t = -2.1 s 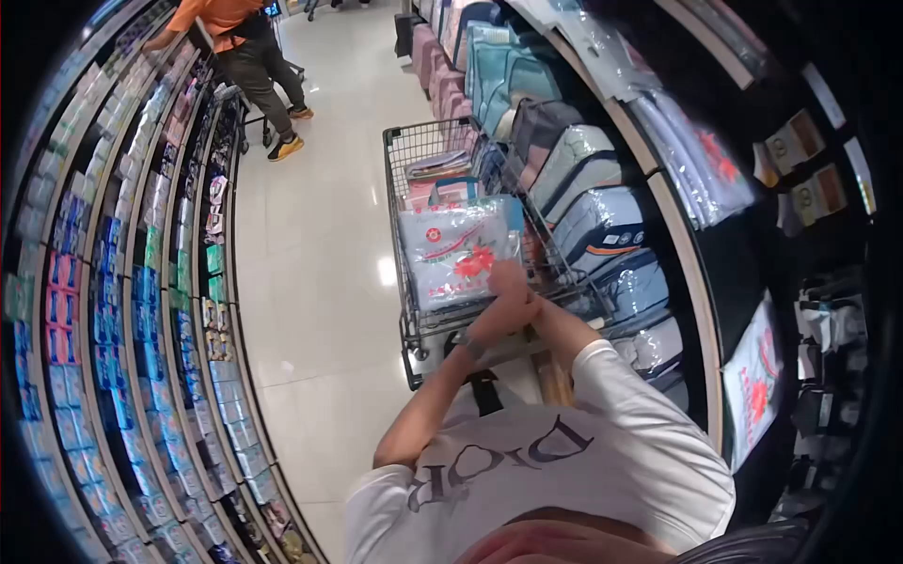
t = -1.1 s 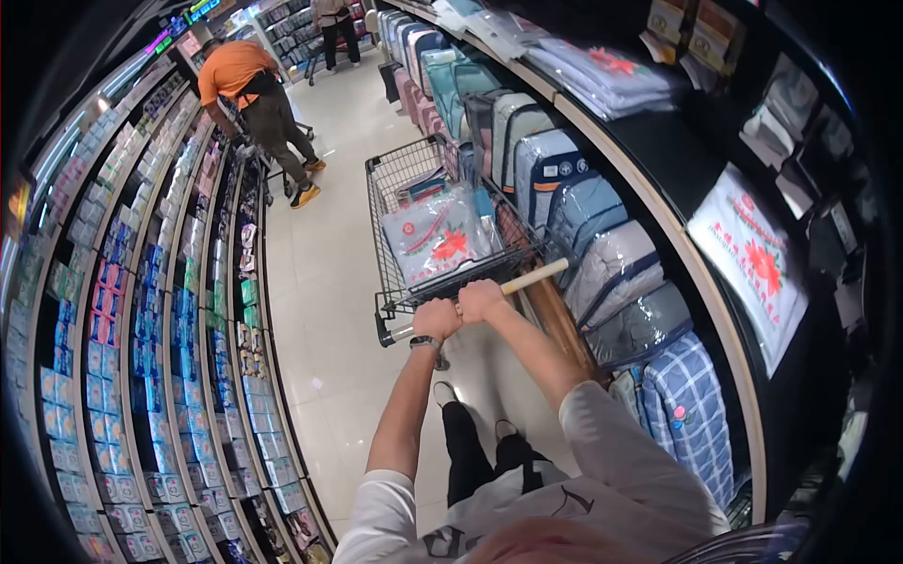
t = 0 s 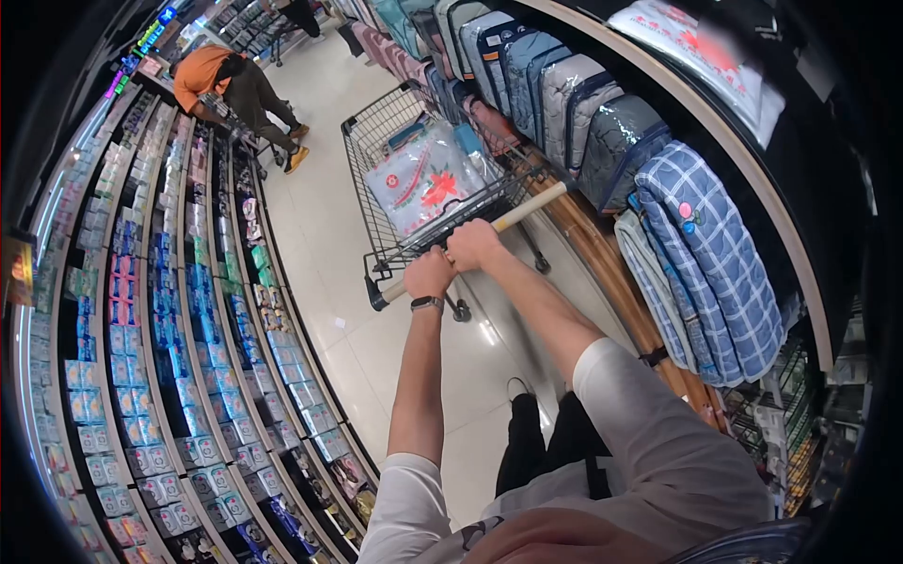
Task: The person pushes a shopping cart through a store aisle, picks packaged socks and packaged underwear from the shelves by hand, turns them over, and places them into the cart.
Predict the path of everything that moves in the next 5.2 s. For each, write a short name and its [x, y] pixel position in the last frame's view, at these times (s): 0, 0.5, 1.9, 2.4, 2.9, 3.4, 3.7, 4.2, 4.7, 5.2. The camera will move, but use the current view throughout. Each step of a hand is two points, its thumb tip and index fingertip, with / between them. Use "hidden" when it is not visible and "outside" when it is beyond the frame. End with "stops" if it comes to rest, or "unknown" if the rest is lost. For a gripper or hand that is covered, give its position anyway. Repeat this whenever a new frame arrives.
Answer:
black wire shopping cart: [427, 183] [455, 206] [548, 394] [611, 448] [658, 486] [661, 502] [682, 510] [719, 541] [733, 531] [733, 531]
left hand: [450, 256]/[437, 260] [459, 286]/[448, 289] [550, 475]/[535, 480] [605, 527]/[591, 530] [650, 539]/[641, 540] [672, 540]/[667, 537] [683, 544]/[684, 540] [729, 554]/[736, 548] unknown
right hand: [460, 260]/[463, 254] [474, 291]/[474, 283] [561, 485]/[565, 476] [609, 529]/[614, 521] [645, 561]/[647, 555] outside/[639, 561] outside [767, 552]/[770, 546] unknown

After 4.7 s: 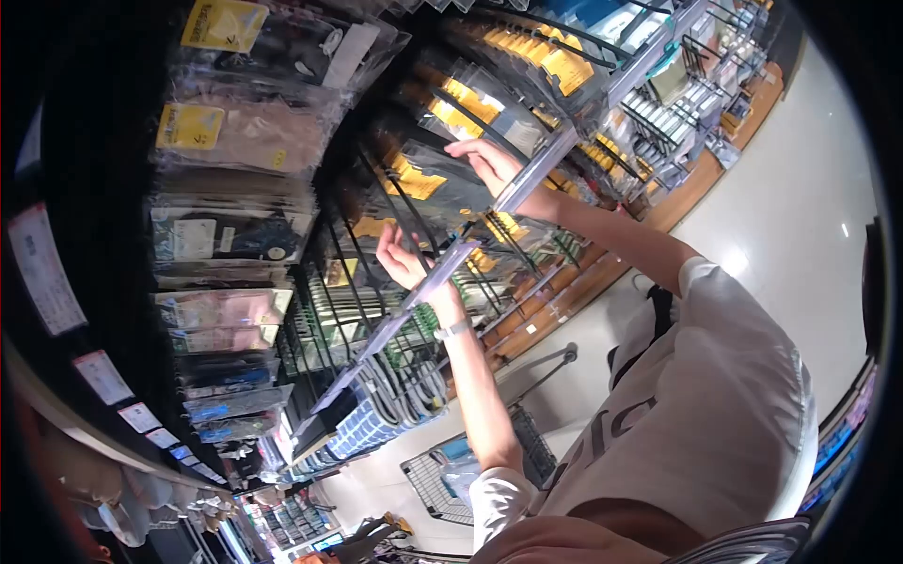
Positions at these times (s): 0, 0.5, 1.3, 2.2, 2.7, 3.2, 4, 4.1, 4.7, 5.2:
bunch of dark sock packs with yellow labels: [430, 186] [430, 186] [437, 207] [444, 218] [459, 207] [456, 216] [472, 211] [471, 209] [428, 197] hidden
left hand: [386, 245]/[392, 230] [366, 186]/[380, 169] [382, 198]/[400, 185] [375, 189]/[362, 182] [382, 193]/[364, 189] [376, 187]/[360, 183] [410, 208]/[381, 214] [413, 206]/[384, 219] [472, 242]/[476, 232] [509, 270]/[538, 268]
right hand: [472, 161]/[456, 153] [409, 152]/[409, 140] [426, 175]/[422, 139] [417, 167]/[404, 169] [407, 174]/[398, 154] [401, 178]/[393, 160] [406, 173]/[414, 166] [410, 173]/[417, 166] [462, 242]/[464, 226] [526, 276]/[520, 265]

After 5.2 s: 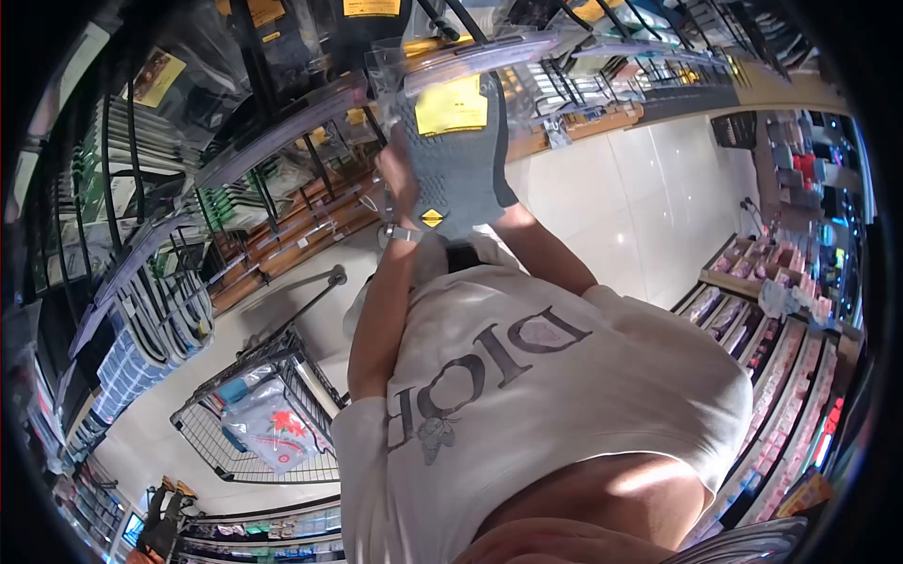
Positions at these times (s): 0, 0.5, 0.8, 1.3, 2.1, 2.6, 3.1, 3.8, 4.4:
gray sock pack with yellow label: hidden [377, 209] [357, 215] [337, 285] [292, 439] stops
black sock pack with yellow label: hidden hidden hidden hidden [312, 313] [312, 313] [312, 313] [351, 279] [346, 303]
left hand: [394, 138]/[415, 149] [326, 171]/[340, 186] [332, 240]/[329, 229] [301, 383]/[272, 367] [305, 454]/[309, 468] [370, 390]/[359, 384] [427, 309]/[426, 307] [371, 274]/[361, 295] [396, 287]/[393, 284]
right hand: [447, 144]/[430, 131] [395, 251]/[385, 242] [370, 244]/[367, 246] [309, 353]/[293, 340] [354, 385]/[353, 386] [402, 342]/[402, 349] [397, 245]/[399, 247] [367, 274]/[368, 271] [393, 268]/[394, 269]

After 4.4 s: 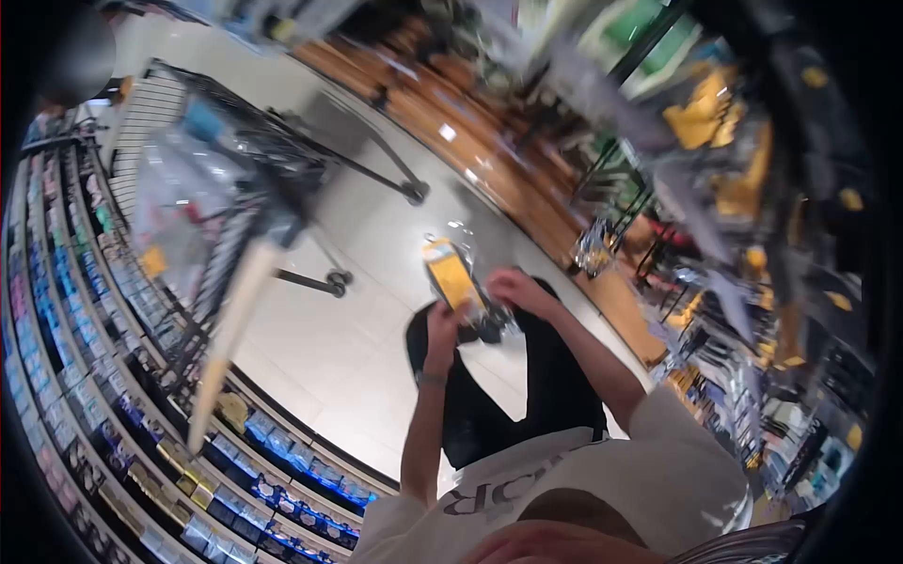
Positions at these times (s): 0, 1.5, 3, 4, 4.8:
white underwear package with red flower print: [181, 197] [161, 193] hidden hidden hidden
black sock pack with yellow label: [456, 282] [117, 301] hidden hidden hidden
left hand: [468, 306]/[468, 298] [121, 320]/[114, 318] unknown
right hand: [491, 289]/[490, 290] [76, 301]/[68, 278] [828, 321]/[849, 301] unknown

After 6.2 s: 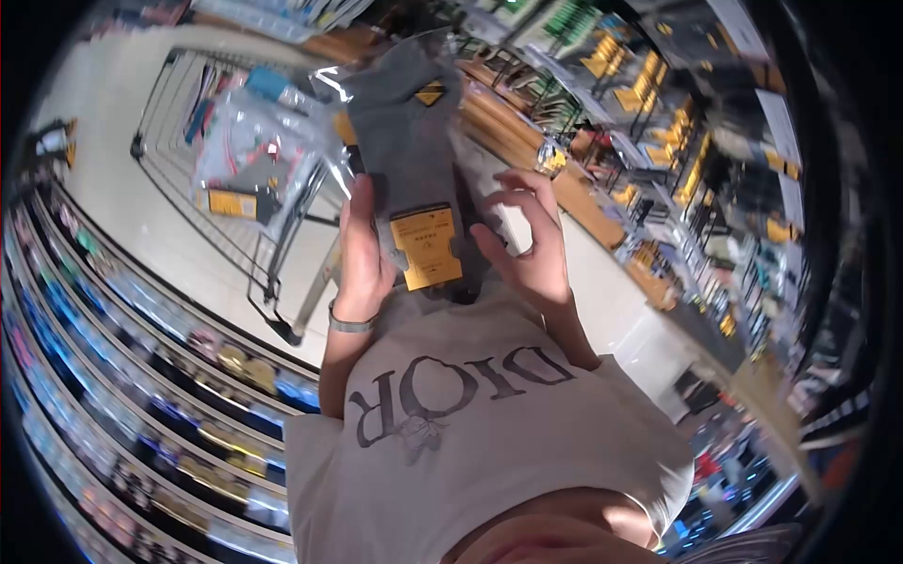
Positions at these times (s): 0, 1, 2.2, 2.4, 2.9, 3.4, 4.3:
bunch of dark sock packs with yellow labels: [412, 176] [307, 292] [363, 275] [369, 265] [327, 288] [374, 386] [348, 363]
left hand: [363, 180]/[392, 159] [308, 289]/[316, 255] [304, 312]/[331, 261] [321, 300]/[322, 264] [314, 329]/[302, 295] [365, 422]/[341, 385] [338, 411]/[328, 392]
right hand: [478, 230]/[492, 201] [338, 237]/[327, 241] [416, 283]/[415, 240] [439, 294]/[427, 239] [476, 284]/[456, 244] [432, 409]/[425, 368] [427, 399]/[425, 372]

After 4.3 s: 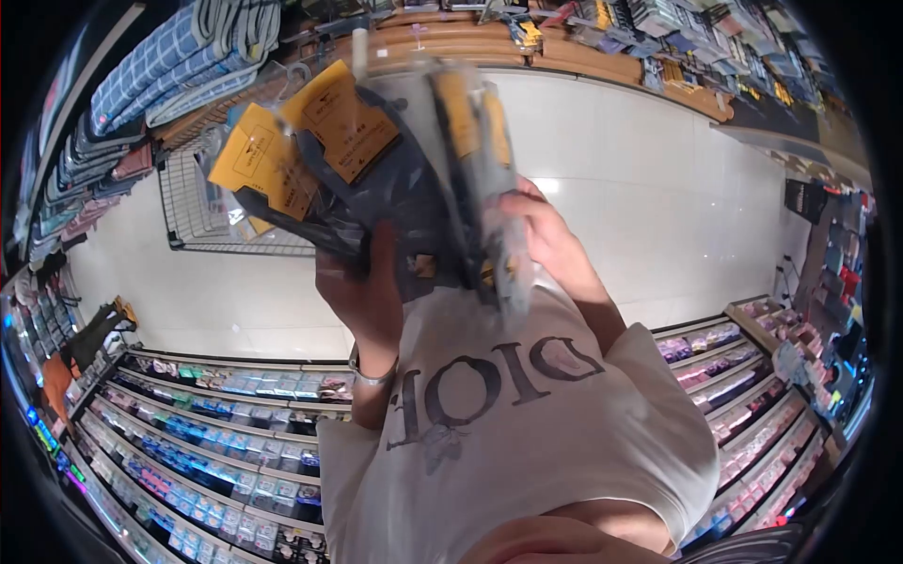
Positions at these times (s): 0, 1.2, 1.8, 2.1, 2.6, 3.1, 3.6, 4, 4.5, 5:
bunch of dark sock packs with yellow labels: [381, 183] [470, 181] [409, 181] [456, 189] [441, 215] [494, 258] [531, 226] [515, 241] [465, 256] [462, 251]
left hand: [384, 228]/[362, 211] [440, 220]/[434, 198] [400, 224]/[383, 209] [423, 239]/[405, 208] [429, 250]/[429, 213] [503, 279]/[501, 242] [473, 229]/[499, 216] [434, 234]/[455, 209] [399, 273]/[428, 243] [444, 278]/[438, 240]
right hand: [511, 210]/[490, 181] [527, 228]/[521, 190] [629, 187]/[626, 184] [542, 218]/[540, 184] [537, 273]/[597, 186] [528, 244]/[500, 218] [557, 230]/[563, 208] [574, 264]/[559, 239] [503, 256]/[498, 230] [491, 260]/[484, 225]

